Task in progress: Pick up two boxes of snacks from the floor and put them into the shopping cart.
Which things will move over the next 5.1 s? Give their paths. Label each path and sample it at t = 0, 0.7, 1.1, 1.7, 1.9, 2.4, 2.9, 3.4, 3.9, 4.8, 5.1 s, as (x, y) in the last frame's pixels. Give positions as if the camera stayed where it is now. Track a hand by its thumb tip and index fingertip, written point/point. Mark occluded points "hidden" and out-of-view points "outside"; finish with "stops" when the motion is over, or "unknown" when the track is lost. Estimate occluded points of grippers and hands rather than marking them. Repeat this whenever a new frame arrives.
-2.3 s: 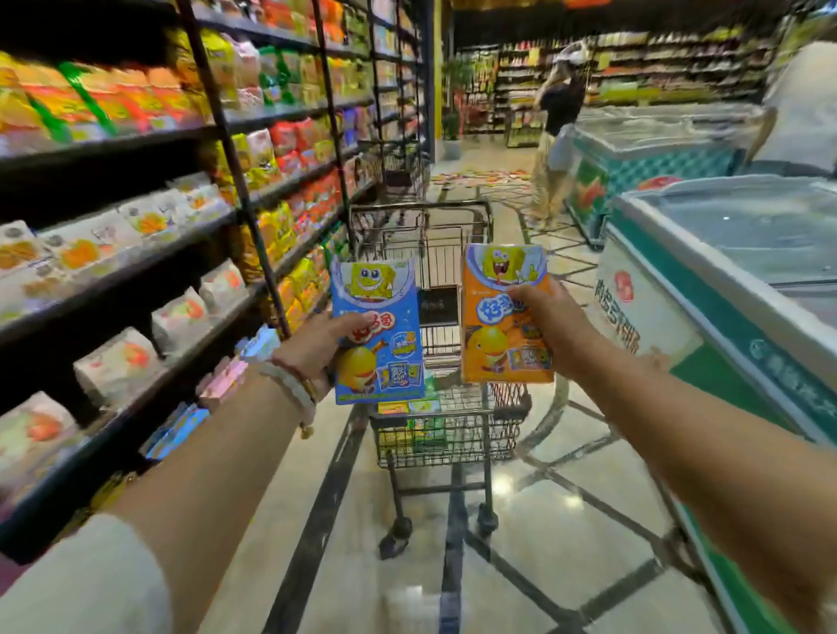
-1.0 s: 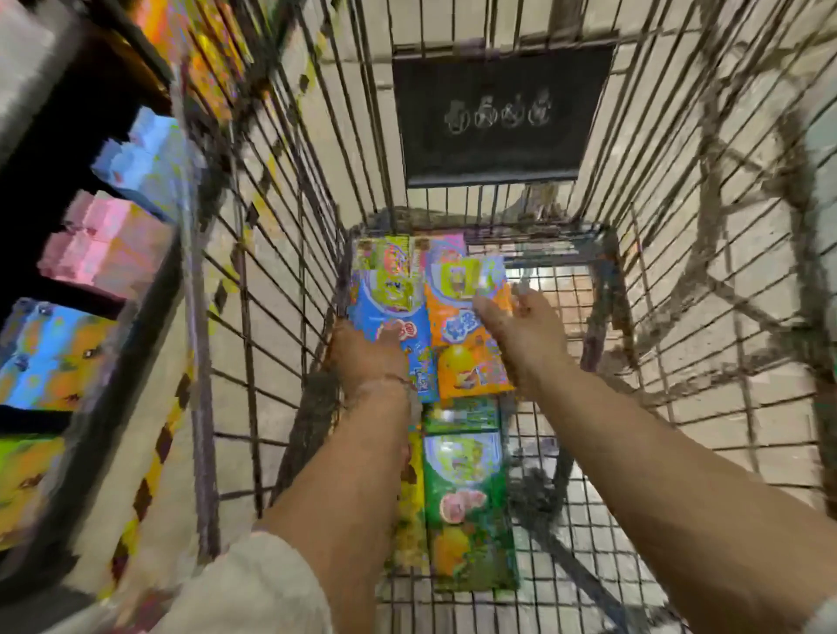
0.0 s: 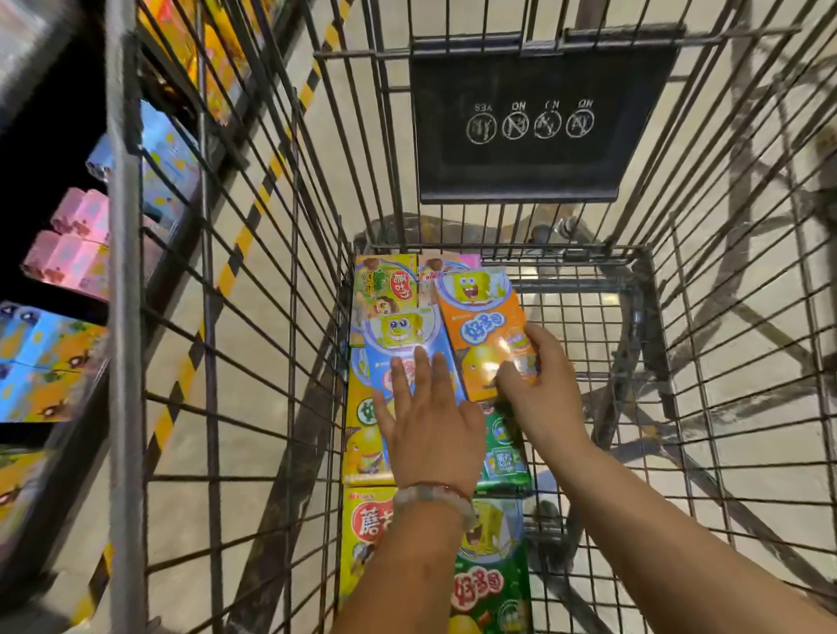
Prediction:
blue SpongeBob snack box: (409, 366) (376, 288) (394, 288) stops
orange SpongeBob snack box: (485, 332) (453, 287) (466, 287) stops
left hand: (465, 396)/(433, 339) (402, 324)/(397, 282) (435, 303)/(430, 262) unknown
right hand: (501, 361)/(517, 322) (468, 333)/(485, 286) (507, 310)/(517, 260) unknown

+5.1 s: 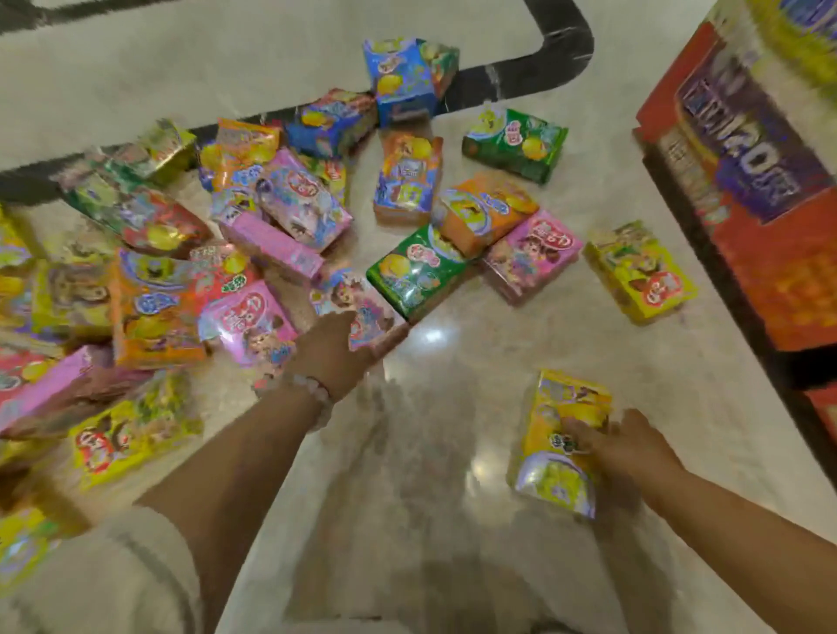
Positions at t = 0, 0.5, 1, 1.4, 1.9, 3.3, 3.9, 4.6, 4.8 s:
pale pink and blue snack box: (358, 309) (369, 339) (372, 362) (322, 257) hidden hidden hidden hidden hidden
yellow SpongeBob snack box: (562, 442) (549, 426) (510, 364) (506, 256) hidden hidden hidden hidden hidden
left hand: (395, 339)/(358, 313) (393, 346)/(382, 347) (393, 362)/(332, 344) (347, 271)/(306, 218) unknown
right hand: (553, 418)/(593, 425) (532, 411)/(562, 385) (497, 348)/(530, 315) (500, 225)/(496, 226) unknown

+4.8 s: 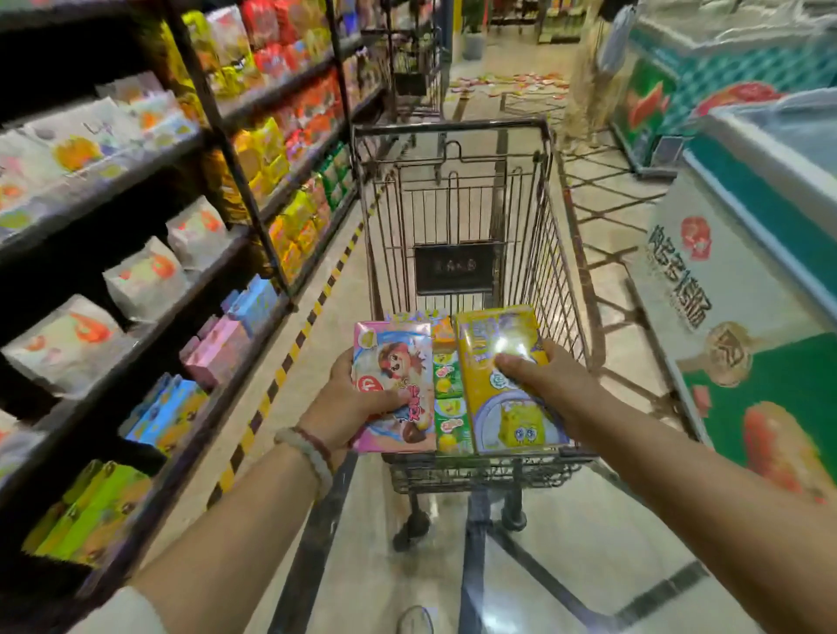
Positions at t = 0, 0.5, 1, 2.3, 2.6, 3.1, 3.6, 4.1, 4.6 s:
pale pink and blue snack box: (394, 387) (429, 345) (414, 355) (409, 357) (409, 357) hidden hidden hidden hidden
yellow SpongeBob snack box: (509, 380) (482, 341) (448, 353) (442, 360) (442, 360) hidden hidden hidden hidden
left hand: (417, 409)/(382, 360) (441, 351)/(404, 341) (418, 356)/(398, 354) (418, 304)/(417, 302) (390, 215)/(384, 215) outside unknown
right hand: (499, 361)/(498, 353) (469, 329)/(483, 336) (448, 350)/(459, 351) (454, 310)/(458, 320) (441, 248)/(437, 239) (24, 138)/outside unknown

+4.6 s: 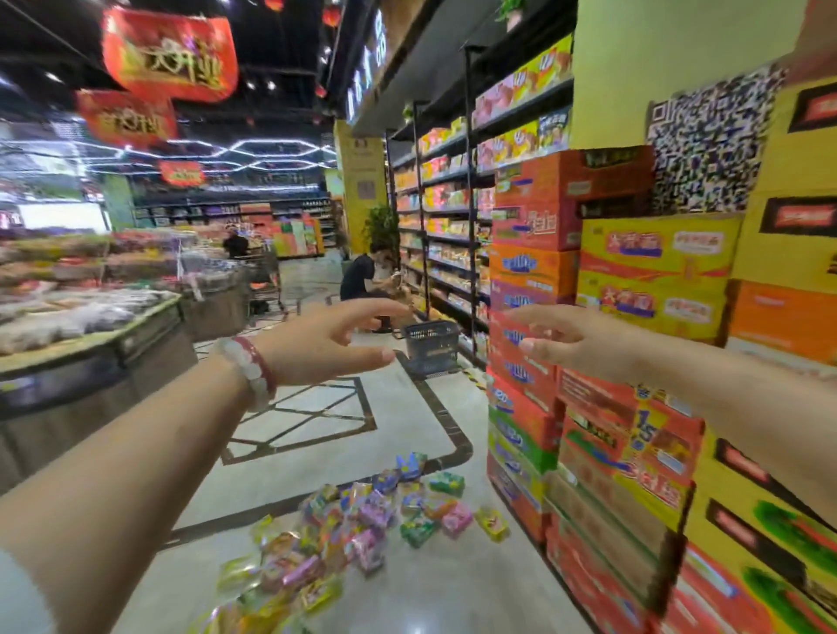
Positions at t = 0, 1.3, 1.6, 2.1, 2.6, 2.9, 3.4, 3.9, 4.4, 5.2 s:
yellow-green mushroom biscuit box: (318, 593) (318, 593) (318, 593) (318, 593) (325, 593) (330, 542) (307, 419) (305, 283) (336, 244) (495, 260)
bright pink mushroom biscuit box: (368, 550) (368, 550) (368, 550) (368, 550) (366, 551) (354, 530) (347, 414) (346, 279) (388, 249) (568, 283)
left hand: (404, 348)/(418, 304) (320, 407)/(320, 396) (325, 468)/(324, 458) (326, 588)/(325, 569) (332, 594)/(320, 577) (331, 528)/(327, 533) (312, 413)/(309, 414) (308, 277)/(308, 275) (340, 237)/(342, 235) (502, 248)/(516, 248)
right hand: (514, 337)/(497, 307) (355, 398)/(352, 399) (352, 456)/(350, 457) (365, 547)/(367, 539) (365, 552)/(367, 546) (355, 529)/(352, 523) (345, 415)/(347, 408) (348, 269)/(350, 269) (386, 238)/(393, 239) (560, 260)/(585, 261)

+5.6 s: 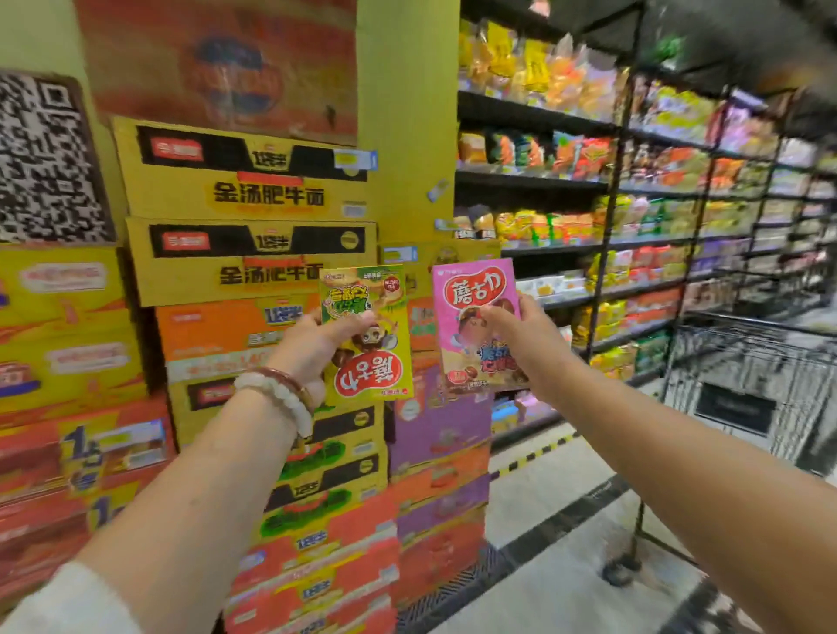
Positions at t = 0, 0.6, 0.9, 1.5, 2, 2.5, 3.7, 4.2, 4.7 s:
yellow-green mushroom biscuit box: (366, 335) (576, 305) (639, 316) (677, 344) (679, 384) (682, 429) (662, 444) (672, 415) hidden
bright pink mushroom biscuit box: (479, 325) (652, 321) (719, 327) (740, 347) (722, 390) (712, 440) (690, 459) (696, 423) hidden
left hand: (385, 306)/(343, 304) (591, 293)/(578, 295) (655, 309)/(647, 310) (683, 345)/(677, 348) (684, 390)/(673, 393) (678, 432)/(665, 430) (670, 453)/(664, 449) (695, 397)/(695, 399) (697, 255)/(701, 254)
right hand: (481, 299)/(487, 294) (658, 311)/(665, 311) (729, 321)/(737, 322) (744, 350)/(748, 356) (730, 403)/(728, 405) (712, 447)/(716, 454) (687, 464)/(697, 469) (715, 421)/(724, 430) (715, 264)/(714, 262)

